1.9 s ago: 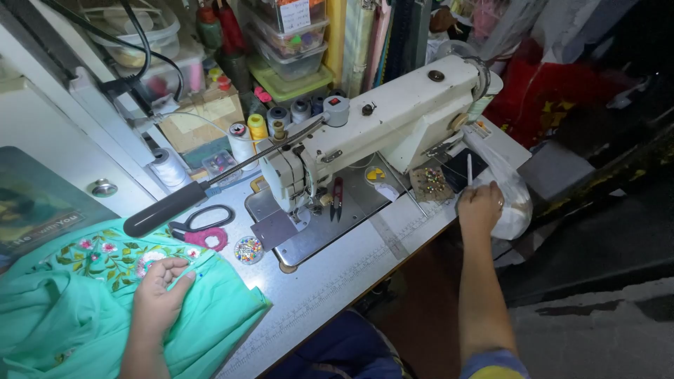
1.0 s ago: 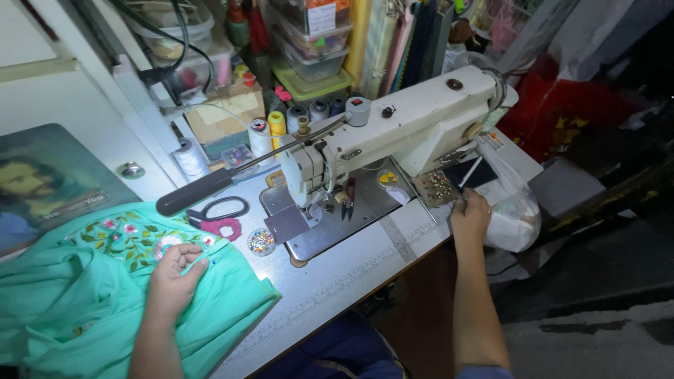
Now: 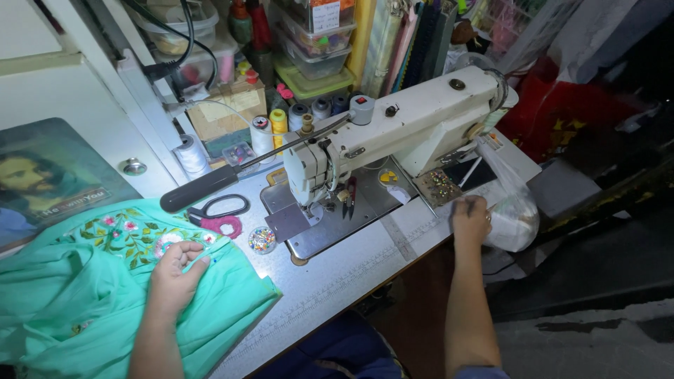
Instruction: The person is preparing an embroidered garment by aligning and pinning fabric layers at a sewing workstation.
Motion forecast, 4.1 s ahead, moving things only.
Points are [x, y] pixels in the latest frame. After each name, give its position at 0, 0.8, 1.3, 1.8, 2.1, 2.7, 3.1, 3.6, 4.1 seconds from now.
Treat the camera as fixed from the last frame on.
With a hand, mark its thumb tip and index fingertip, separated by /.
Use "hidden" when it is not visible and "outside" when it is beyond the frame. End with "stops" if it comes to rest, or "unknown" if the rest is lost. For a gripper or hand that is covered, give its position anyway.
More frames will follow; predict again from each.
mint green embroidered garment: [116, 284] [130, 272] [113, 294] [122, 308] [119, 310] [119, 315] [116, 315] stops
left hand: [206, 260]/[202, 251] [204, 258]/[199, 249] [204, 257]/[198, 244] [212, 259]/[203, 247] [195, 258]/[188, 249] [191, 258]/[179, 243] [193, 258]/[179, 242] [189, 254]/[179, 246] [190, 259]/[189, 248]
right hand: [462, 201]/[467, 199] [488, 177]/[489, 179] [472, 188]/[492, 181] [425, 291]/[409, 267] [316, 290]/[304, 276] [256, 246]/[245, 218] [202, 266]/[206, 262] [251, 249]/[253, 249] [251, 230]/[258, 230]

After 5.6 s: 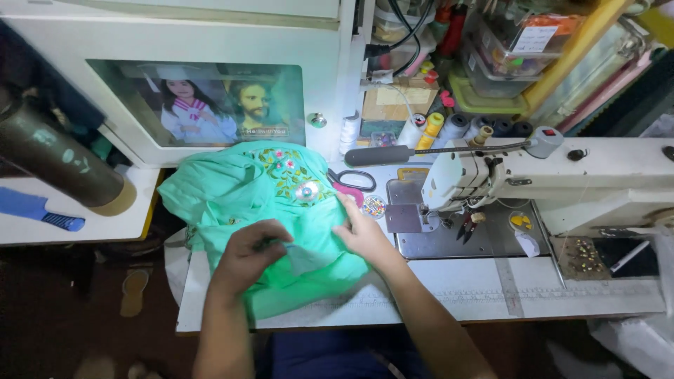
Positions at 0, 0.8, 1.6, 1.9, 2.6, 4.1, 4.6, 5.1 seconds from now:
mint green embroidered garment: [263, 223] [273, 241] [258, 226] [257, 233] [260, 231] [260, 224] stops
left hand: [288, 248]/[290, 237] [325, 192]/[329, 188] [308, 242]/[307, 247] [326, 295]/[329, 280] [320, 278]/[311, 281] [340, 244]/[345, 230] [340, 249]/[344, 228] [341, 249]/[345, 226]
right hand: [336, 230]/[336, 193] [373, 281]/[363, 274] [375, 209]/[377, 211] [375, 204]/[378, 209] [399, 215]/[399, 223] [357, 256]/[357, 265] stops

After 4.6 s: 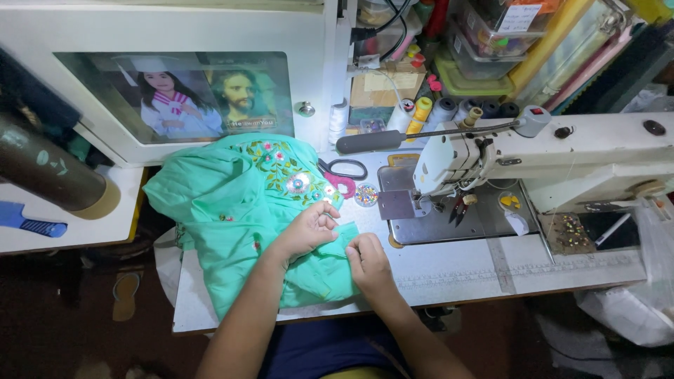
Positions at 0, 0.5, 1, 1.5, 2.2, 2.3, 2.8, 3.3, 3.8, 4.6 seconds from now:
mint green embroidered garment: [253, 218] [254, 217] [255, 216] [255, 221] [262, 229] [263, 228] [272, 253] [258, 226] [250, 225] [248, 227]
left hand: [337, 238]/[339, 216] [337, 238]/[340, 215] [340, 242]/[341, 218] [320, 230]/[324, 215] [308, 293]/[313, 293] [311, 292]/[309, 291] [276, 219]/[271, 208] [279, 227]/[282, 237] [284, 237]/[283, 235] [271, 220]/[275, 217]
right hand: [349, 244]/[350, 251] [349, 245]/[350, 253] [347, 242]/[351, 249] [362, 256]/[357, 246] [390, 320]/[389, 309] [389, 329]/[386, 316] [356, 362]/[353, 353] [345, 252]/[334, 235] [308, 210]/[314, 207] [307, 207]/[312, 208]

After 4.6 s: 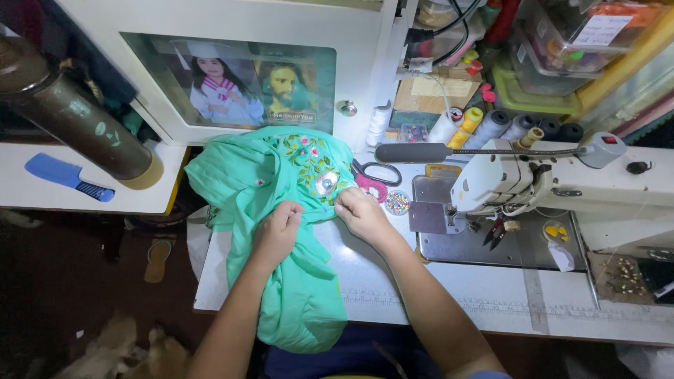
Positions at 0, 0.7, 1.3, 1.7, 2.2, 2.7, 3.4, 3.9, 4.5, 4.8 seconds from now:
left hand: [297, 216]/[301, 213] [310, 219]/[308, 216] [305, 221]/[306, 215] [317, 221]/[315, 212] [316, 210]/[321, 208] [316, 211]/[321, 208] [313, 211]/[320, 211] [312, 211]/[320, 209] [314, 213]/[316, 208] [311, 211]/[316, 205]

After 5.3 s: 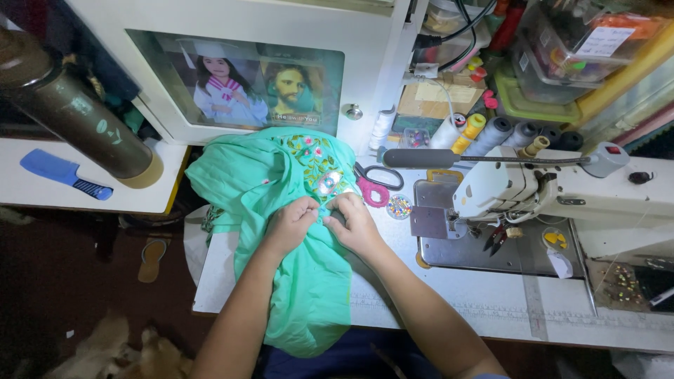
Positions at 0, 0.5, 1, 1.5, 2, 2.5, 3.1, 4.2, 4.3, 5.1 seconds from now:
left hand: [314, 211]/[319, 212] [320, 220]/[316, 214] [309, 208]/[311, 206] [316, 212]/[316, 197] [309, 189]/[313, 184] [313, 188]/[317, 185] [319, 189]/[317, 195] [315, 187]/[314, 199] [322, 189]/[322, 200] [314, 184]/[312, 201]
right hand: [324, 217]/[328, 209] [334, 209]/[334, 202] [329, 216]/[332, 213] [326, 214]/[323, 188] [335, 200]/[340, 195] [334, 200]/[339, 201] [333, 203]/[336, 201] [321, 200]/[324, 209] [330, 186]/[332, 198] [334, 187]/[331, 194]

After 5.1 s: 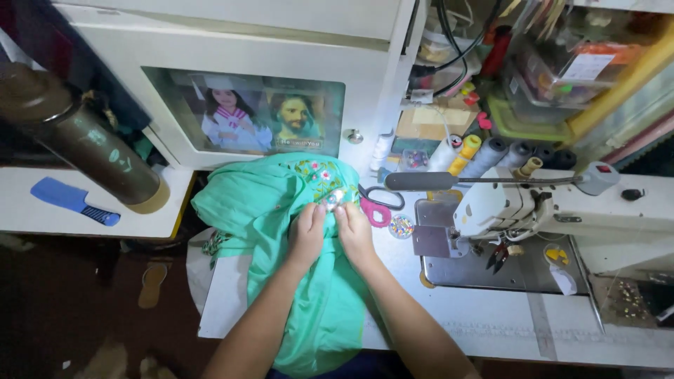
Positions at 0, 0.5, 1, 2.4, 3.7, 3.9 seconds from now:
left hand: [320, 205]/[318, 222] [319, 211]/[325, 209] [319, 215]/[322, 216] [328, 218]/[321, 210] stops

